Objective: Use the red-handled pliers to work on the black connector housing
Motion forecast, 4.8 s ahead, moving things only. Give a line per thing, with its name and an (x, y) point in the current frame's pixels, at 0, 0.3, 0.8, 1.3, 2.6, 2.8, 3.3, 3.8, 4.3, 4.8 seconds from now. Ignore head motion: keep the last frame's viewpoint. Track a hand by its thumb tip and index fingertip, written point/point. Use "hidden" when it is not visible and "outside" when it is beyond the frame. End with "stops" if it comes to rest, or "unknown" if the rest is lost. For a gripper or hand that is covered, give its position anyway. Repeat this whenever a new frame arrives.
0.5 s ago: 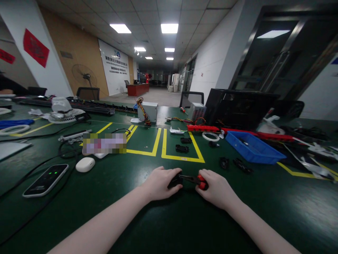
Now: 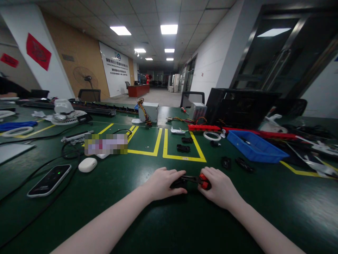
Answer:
red-handled pliers: (202, 181) (201, 183) (202, 183) (201, 182) (202, 183) (203, 183) (204, 177) (206, 174) (206, 181) (207, 182)
left hand: (186, 192)/(186, 172) (185, 192)/(187, 174) (186, 191)/(182, 178) (186, 190)/(183, 176) (187, 192)/(181, 183) (187, 194)/(182, 182) (185, 193)/(186, 179) (181, 189)/(187, 182) (182, 189)/(185, 184) (181, 187)/(184, 181)
right hand: (201, 184)/(202, 181) (201, 186)/(200, 180) (201, 186)/(200, 180) (201, 185)/(202, 183) (201, 184)/(200, 181) (201, 185)/(200, 181) (198, 178)/(203, 175) (203, 174)/(206, 167) (208, 184)/(205, 180) (211, 190)/(207, 170)

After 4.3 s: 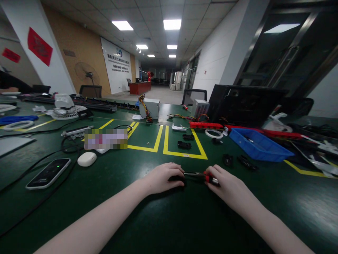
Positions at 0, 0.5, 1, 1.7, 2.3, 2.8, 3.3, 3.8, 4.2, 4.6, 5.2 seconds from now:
red-handled pliers: (207, 178) (209, 180) (211, 172) (205, 177) (205, 178) stops
left hand: (183, 185)/(186, 180) (182, 183)/(184, 178) (181, 180)/(183, 171) (182, 180)/(184, 175) (181, 182)/(184, 171) stops
right hand: (209, 181)/(206, 177) (212, 187)/(208, 168) (214, 178)/(216, 168) (208, 182)/(209, 170) (207, 183)/(208, 171) stops

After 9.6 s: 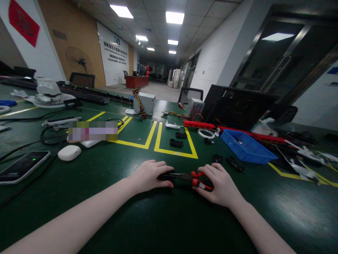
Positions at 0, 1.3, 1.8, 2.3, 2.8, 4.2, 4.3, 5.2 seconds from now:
left hand: (172, 185)/(174, 169) (172, 183)/(176, 168) (173, 184)/(176, 169) (172, 183)/(177, 168) (172, 184)/(177, 169) (172, 183)/(178, 168) (172, 183)/(177, 168) (171, 183)/(183, 165)

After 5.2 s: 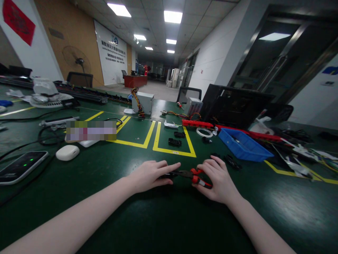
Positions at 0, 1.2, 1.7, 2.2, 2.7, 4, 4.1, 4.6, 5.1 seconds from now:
left hand: (170, 181)/(181, 164) (170, 180)/(171, 172) (171, 183)/(170, 170) (171, 182)/(170, 169) (170, 179)/(171, 170) (170, 179)/(168, 173) (170, 180)/(167, 174) stops

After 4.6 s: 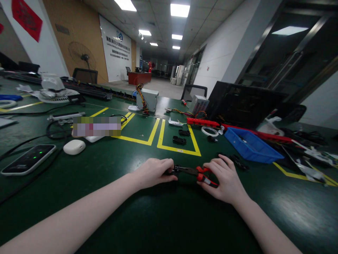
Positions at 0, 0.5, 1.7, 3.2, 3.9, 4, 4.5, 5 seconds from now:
black connector housing: (171, 171) (171, 172) (170, 173) (168, 168) (168, 168) stops
left hand: (175, 178)/(169, 172) (175, 180)/(170, 172) (175, 179)/(171, 171) (176, 173)/(179, 158) (175, 173)/(180, 162) (175, 171)/(179, 160) (175, 170)/(179, 161) (175, 175)/(177, 166)

